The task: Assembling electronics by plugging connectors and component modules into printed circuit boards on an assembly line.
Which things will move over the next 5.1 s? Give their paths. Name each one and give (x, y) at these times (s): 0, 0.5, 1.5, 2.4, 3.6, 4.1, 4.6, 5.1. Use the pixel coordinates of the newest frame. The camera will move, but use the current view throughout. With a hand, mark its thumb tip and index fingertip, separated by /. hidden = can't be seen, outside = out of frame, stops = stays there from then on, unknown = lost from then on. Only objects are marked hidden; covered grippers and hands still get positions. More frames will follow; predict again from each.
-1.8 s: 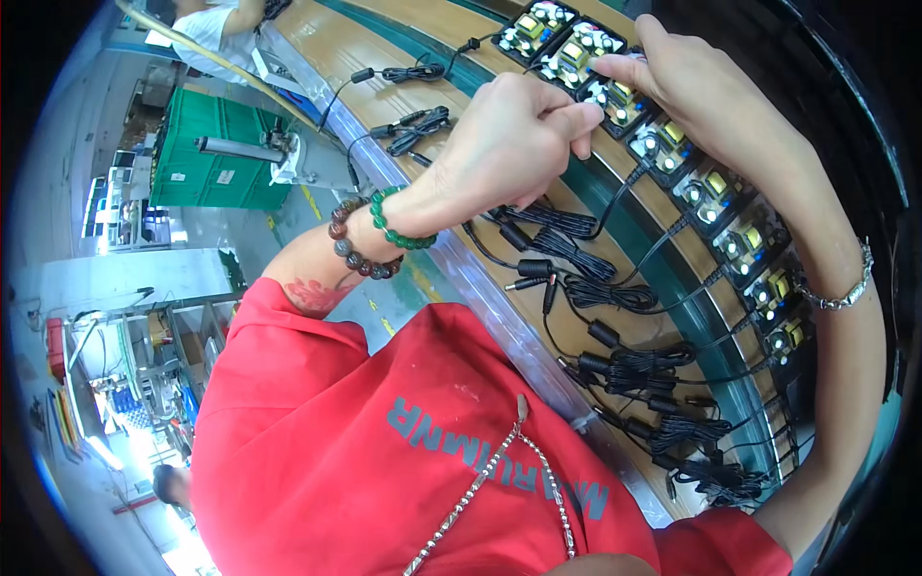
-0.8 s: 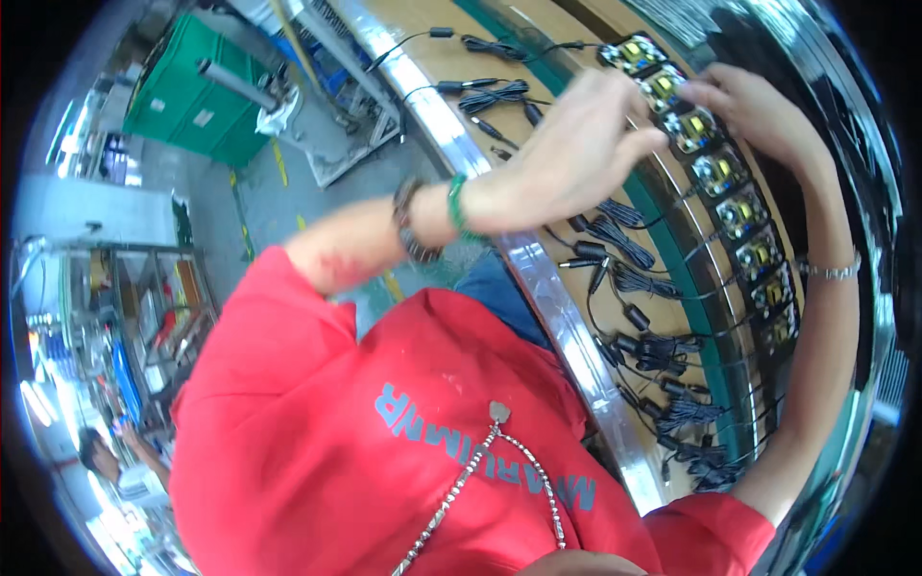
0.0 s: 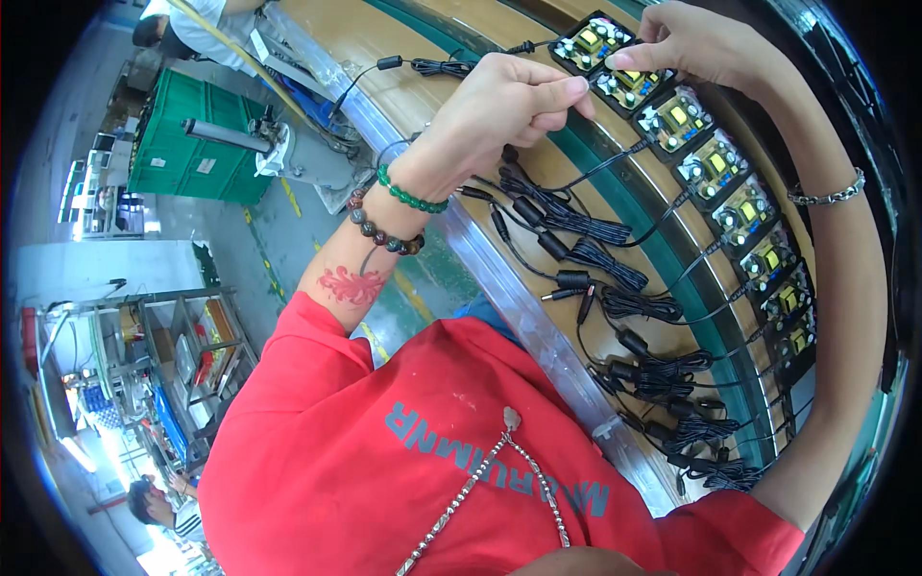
black plastic adapter cover: hidden hidden hidden hidden hidden (819, 240) (697, 469) (806, 352)
adapter base with circuit board and cable: (591, 43) (591, 43) (585, 45) (585, 46) (598, 68) hidden hidden hidden
left hand: (582, 84)/(583, 112) (600, 93)/(587, 134) (520, 49)/(505, 56) (550, 53)/(558, 88) (576, 84)/(559, 124) (703, 189)/(701, 210) (739, 407)/(731, 403) (612, 331)/(651, 302)
right hand: (608, 58)/(653, 54) (609, 68)/(661, 70) (593, 55)/(643, 43) (565, 34)/(612, 27) unknown

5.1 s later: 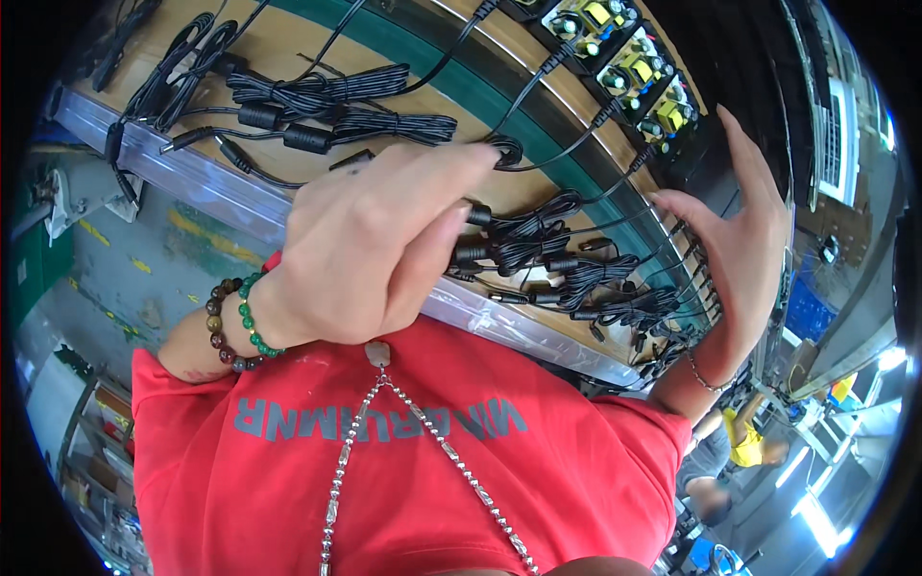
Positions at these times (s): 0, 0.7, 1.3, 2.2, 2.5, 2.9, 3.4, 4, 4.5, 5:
black plastic adapter cover: hidden hidden hidden hidden (693, 125) (678, 116) (679, 112) (677, 119) stops
left hand: (435, 202)/(475, 147) (429, 208)/(477, 186) (429, 200)/(448, 175) (428, 191)/(452, 174) (430, 180)/(464, 161) (435, 197)/(458, 175) (442, 203)/(463, 179) (441, 189)/(474, 169) (447, 208)/(466, 188) (449, 196)/(472, 178)
right hand: (673, 193)/(720, 109) (802, 89)/(813, 65) unknown

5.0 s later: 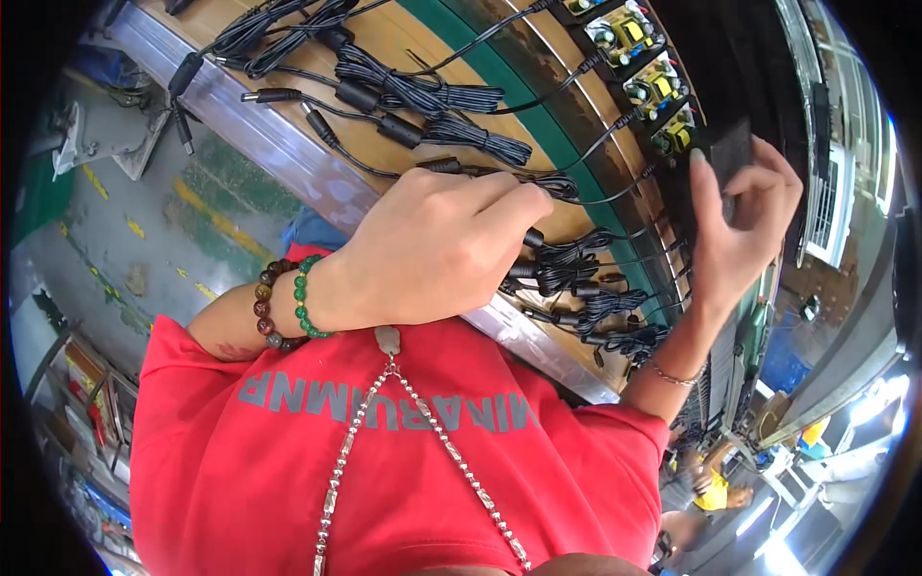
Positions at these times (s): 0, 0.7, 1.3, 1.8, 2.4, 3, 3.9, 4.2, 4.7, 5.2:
black plastic adapter cover: (728, 161) (688, 134) (700, 154) stops
black plastic adapter cover: hidden hidden (830, 121) (741, 77) (660, 83) (668, 87) stops
black plastic adapter cover: hidden hidden hidden hidden hidden hidden (821, 154) (863, 136) (662, 39) (659, 42)
left hand: (510, 219)/(538, 207) (510, 226)/(540, 220) (489, 231)/(514, 225) (506, 236)/(534, 220) (497, 241)/(529, 221) (501, 243)/(533, 222) (490, 245)/(515, 229) (497, 236)/(526, 220) (501, 257)/(523, 232) (504, 265)/(518, 241)
right hand: (702, 153)/(734, 177) (692, 161)/(726, 146) (846, 117)/(843, 73) (705, 105)/(764, 72) (660, 124)/(703, 135) (666, 109)/(713, 70) (823, 173)/(830, 121) (838, 125)/(857, 116) (619, 53)/(689, 79) (628, 61)/(700, 77)

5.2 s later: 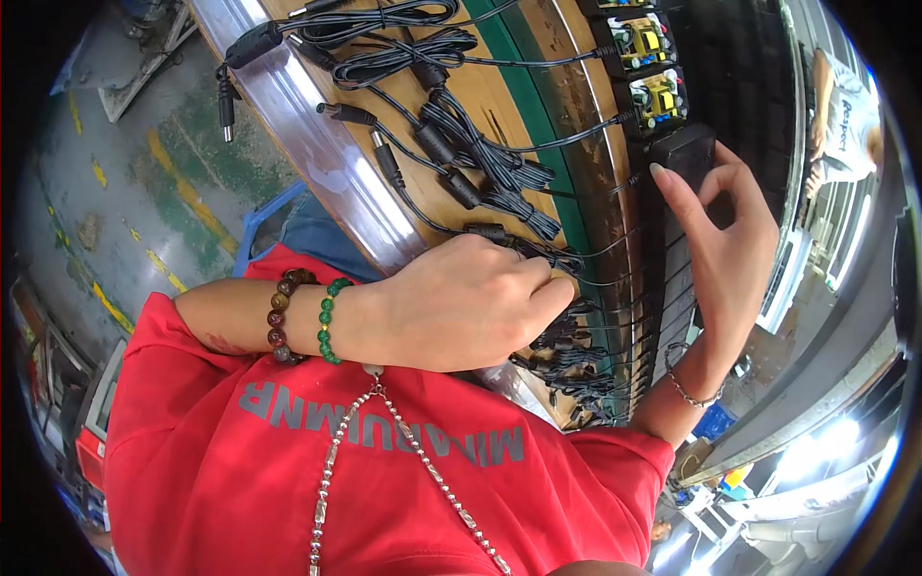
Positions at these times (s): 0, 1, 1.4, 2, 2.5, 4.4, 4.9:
black plastic adapter cover: (683, 282) (683, 282) (670, 296) (656, 312) hidden hidden hidden
black plastic adapter cover: (692, 262) (692, 262) (665, 272) (641, 281) hidden hidden hidden
black plastic adapter cover: hidden hidden (659, 141) (621, 202) hidden (577, 33) (577, 33)
adapter base with circuit board and cable: (666, 164) (666, 164) (645, 201) (625, 233) (627, 268) stops
adapter base with circuit board and cable: (668, 255) (668, 255) (649, 271) (630, 287) hidden hidden hidden
left hand: (517, 313)/(535, 296) (517, 306)/(534, 295) (523, 287)/(540, 285) (398, 76)/(418, 79) (417, 95)/(434, 92) (440, 117)/(447, 113) (438, 104)/(445, 103)
right hand: (662, 175)/(708, 200) (757, 56)/(784, 81) (621, 127)/(712, 116) (598, 201)/(626, 192) (711, 158)/(739, 152) unknown

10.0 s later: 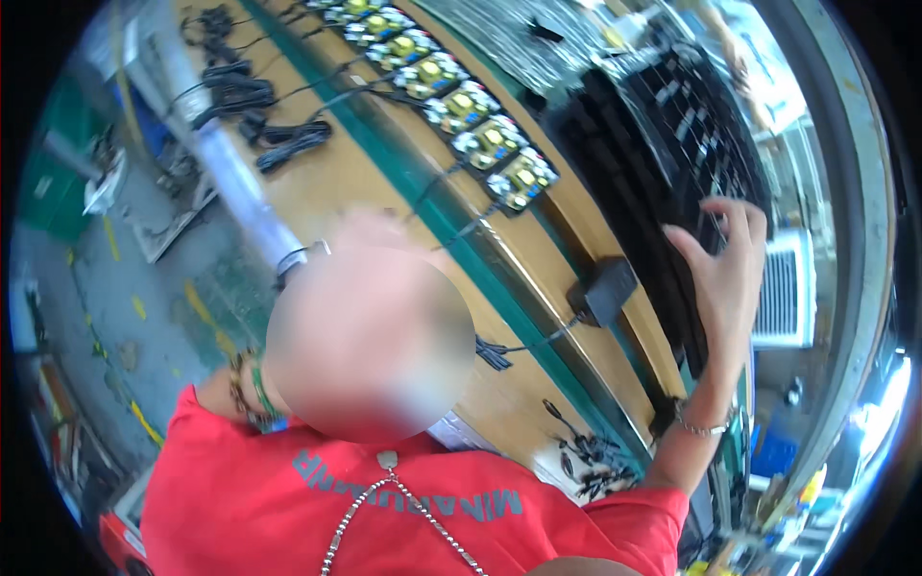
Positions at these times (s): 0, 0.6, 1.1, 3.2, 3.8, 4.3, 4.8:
black plastic adapter cover: (712, 230) (670, 335) (645, 382) hidden hidden hidden hidden
black plastic adapter cover: (545, 30) (545, 30) hidden hidden outside outside hidden
left hand: (409, 278)/(433, 268) outside outside outside outside outside (457, 78)/(451, 45)
right hand: (686, 227)/(710, 215) (693, 326)/(693, 304) (642, 389)/(664, 349) (620, 131)/(625, 75) (588, 120)/(589, 87) (555, 208)/(569, 155) (453, 229)/(485, 127)

